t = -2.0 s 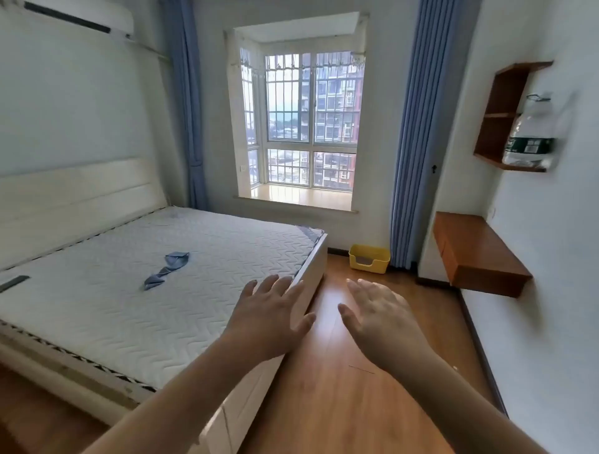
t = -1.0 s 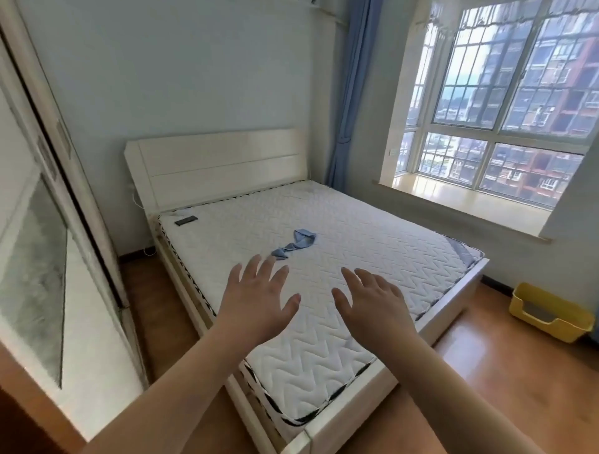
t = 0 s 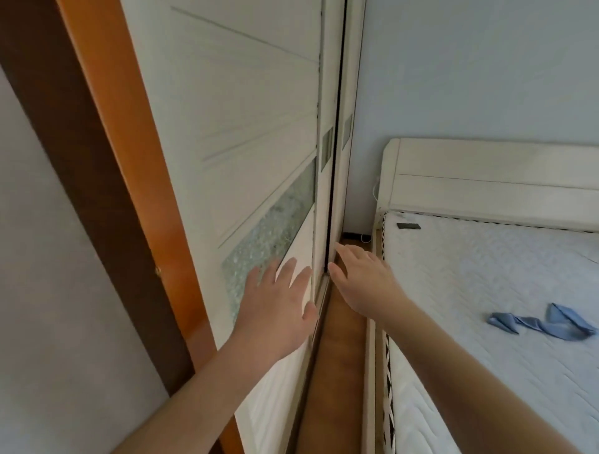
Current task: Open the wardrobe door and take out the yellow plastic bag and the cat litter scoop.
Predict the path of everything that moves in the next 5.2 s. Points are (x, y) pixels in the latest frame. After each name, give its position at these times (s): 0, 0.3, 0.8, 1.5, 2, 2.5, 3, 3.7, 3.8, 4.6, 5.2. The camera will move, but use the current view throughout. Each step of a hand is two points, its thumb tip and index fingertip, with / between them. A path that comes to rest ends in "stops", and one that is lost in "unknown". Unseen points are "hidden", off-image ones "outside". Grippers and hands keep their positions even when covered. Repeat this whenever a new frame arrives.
white sliding wardrobe door: (257, 168) (257, 168) (257, 168) (270, 161) (295, 150) (288, 148) (295, 148) (305, 136) (306, 133) (310, 137) (310, 137)
left hand: (312, 294)/(308, 258) (306, 286)/(291, 262) (294, 293)/(270, 281) (272, 304)/(255, 269) (265, 308)/(244, 266) (278, 310)/(243, 271) (285, 286)/(261, 247) (301, 237)/(291, 204) (302, 236)/(292, 203) (301, 240)/(284, 214) (287, 316)/(259, 303)
right hand: (330, 261)/(336, 239) (310, 247)/(309, 228) (281, 250)/(277, 230) (262, 232)/(277, 223) (269, 189)/(278, 162) (228, 200)/(247, 147) (250, 186)/(267, 137) (282, 161)/(293, 134) (285, 159)/(296, 135) (308, 178)/(313, 165) (294, 275)/(285, 254)

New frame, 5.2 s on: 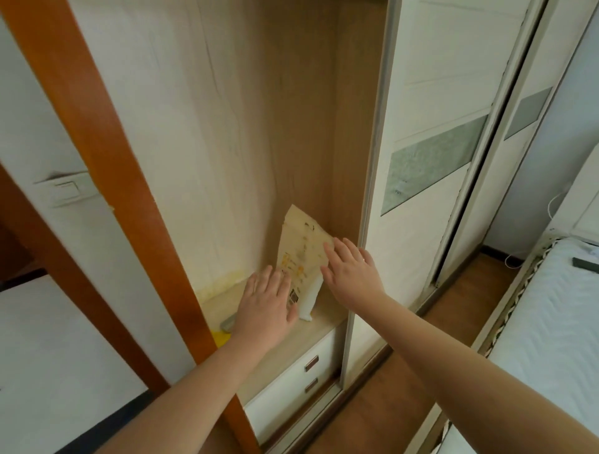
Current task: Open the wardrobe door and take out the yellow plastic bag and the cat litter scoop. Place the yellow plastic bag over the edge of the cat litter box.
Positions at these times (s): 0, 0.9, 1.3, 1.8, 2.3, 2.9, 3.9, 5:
yellow plastic bag: (221, 338) (221, 338) (221, 338) (221, 338) (221, 338) (221, 338) (271, 315) (274, 287)
light blue litter scoop: (228, 324) (228, 324) (228, 324) (228, 324) (228, 324) (236, 322) (269, 286) (316, 279)
left hand: (295, 301)/(283, 277) (269, 312)/(263, 290) (276, 318)/(266, 293) (262, 307)/(247, 296) (254, 339)/(237, 327) (241, 349)/(221, 342) (259, 332)/(257, 331) (285, 325)/(284, 323)
right hand: (322, 264)/(326, 240) (297, 305)/(302, 279) (284, 296)/(286, 275) (282, 285)/(276, 272) (256, 312)/(252, 305) (242, 330)/(246, 325) (290, 285)/(290, 292) (302, 298)/(302, 311)

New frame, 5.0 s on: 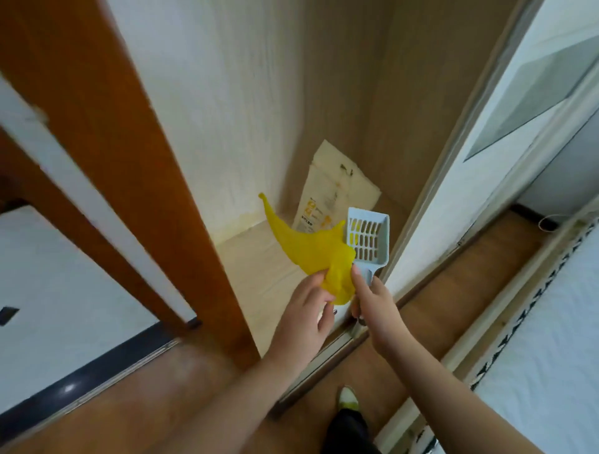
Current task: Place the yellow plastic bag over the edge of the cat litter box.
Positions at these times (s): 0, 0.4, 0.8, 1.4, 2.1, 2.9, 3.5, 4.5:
yellow plastic bag: (320, 255) (345, 293) (388, 290) (452, 336) outside hidden hidden hidden
light blue litter scoop: (367, 243) (416, 279) (449, 282) (548, 345) outside hidden hidden hidden
left hand: (331, 303)/(330, 300) (351, 376)/(350, 356) (386, 298)/(368, 258) (420, 328)/(417, 322) outside unknown
right hand: (352, 269)/(347, 283) (377, 335)/(381, 321) (403, 327)/(419, 309) (474, 376)/(499, 369) outside unknown

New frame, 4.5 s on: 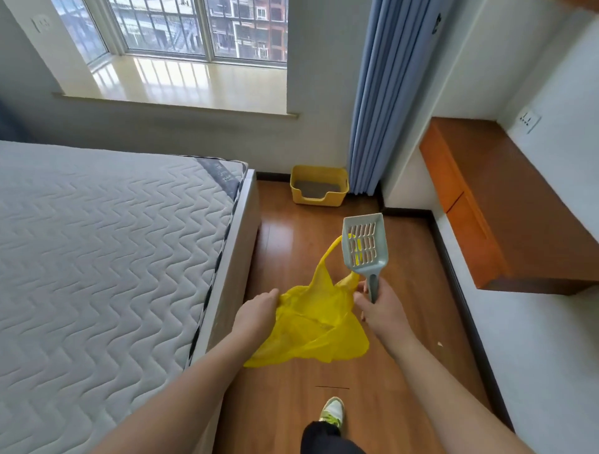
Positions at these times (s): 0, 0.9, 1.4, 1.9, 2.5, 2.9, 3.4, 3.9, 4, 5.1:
yellow plastic bag: (314, 323) (323, 226) (312, 176) (324, 156) (330, 144) (319, 142) (317, 145) (321, 164) (321, 170) (312, 202)
light blue litter scoop: (365, 247) (353, 185) (359, 148) (352, 132) (346, 124) (337, 126) (331, 126) (333, 149) (333, 155) (312, 210)
left hand: (268, 303)/(274, 306) (320, 205)/(309, 202) (270, 166)/(275, 170) (300, 158)/(301, 152) (316, 137)/(313, 142) (301, 146)/(309, 133) (299, 147)/(307, 139) (309, 166)/(312, 159) (309, 172)/(312, 165) (305, 203)/(306, 202)
right hand: (355, 293)/(358, 291) (359, 213)/(366, 211) (361, 172)/(363, 171) (350, 150)/(355, 151) (347, 137)/(352, 138) (338, 136)/(340, 139) (333, 135)/(334, 136) (336, 157)/(337, 158) (336, 163)/(337, 163) (321, 208)/(319, 209)

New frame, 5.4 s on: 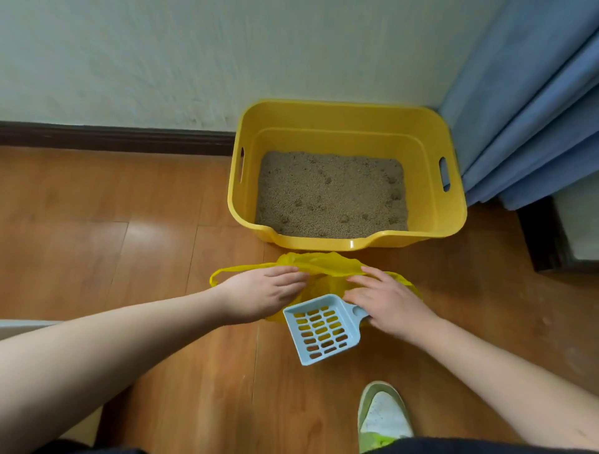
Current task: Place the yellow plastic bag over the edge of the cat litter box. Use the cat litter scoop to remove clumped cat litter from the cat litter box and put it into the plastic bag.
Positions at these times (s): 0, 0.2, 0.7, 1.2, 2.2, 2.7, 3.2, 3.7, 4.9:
yellow plastic bag: (316, 279) (312, 290) (303, 302) (294, 289) (303, 277) (294, 277) (308, 280) (304, 282) (320, 280)
light blue litter scoop: (324, 328) (325, 341) (357, 360) (304, 357) (336, 295) (329, 281) (327, 298) (327, 295) (381, 212)
left hand: (287, 293)/(295, 286) (272, 317)/(267, 300) (266, 315)/(256, 299) (268, 314)/(287, 291) (282, 285)/(258, 283) (269, 290)/(269, 275) (271, 308)/(297, 259) (283, 312)/(299, 260) (274, 191)/(267, 169)
right hand: (372, 327)/(351, 305) (370, 326)/(357, 315) (362, 303)/(367, 307) (346, 340)/(327, 318) (363, 293)/(359, 285) (370, 278)/(360, 269) (365, 295)/(364, 283) (370, 294)/(364, 277) (408, 199)/(412, 206)

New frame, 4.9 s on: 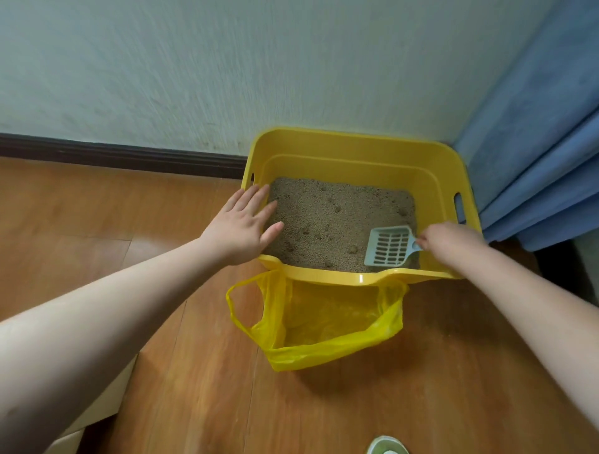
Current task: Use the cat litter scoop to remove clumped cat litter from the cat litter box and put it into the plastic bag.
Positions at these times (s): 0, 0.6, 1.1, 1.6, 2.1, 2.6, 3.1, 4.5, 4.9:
light blue litter scoop: (391, 246) (357, 247) (339, 234) (339, 216) (340, 207) (342, 203) (340, 211) (324, 303) (328, 312)
clumps of cat litter: hidden hidden (337, 226) (338, 209) (339, 201) (341, 197) (339, 213) (324, 299) hidden
right hand: (421, 236)/(425, 242) (388, 257)/(389, 253) (348, 245)/(349, 246) (343, 229)/(339, 228) (342, 228)/(332, 224) (348, 227)/(339, 224) (362, 229)/(355, 229) (363, 310)/(361, 308) (382, 310)/(366, 298)

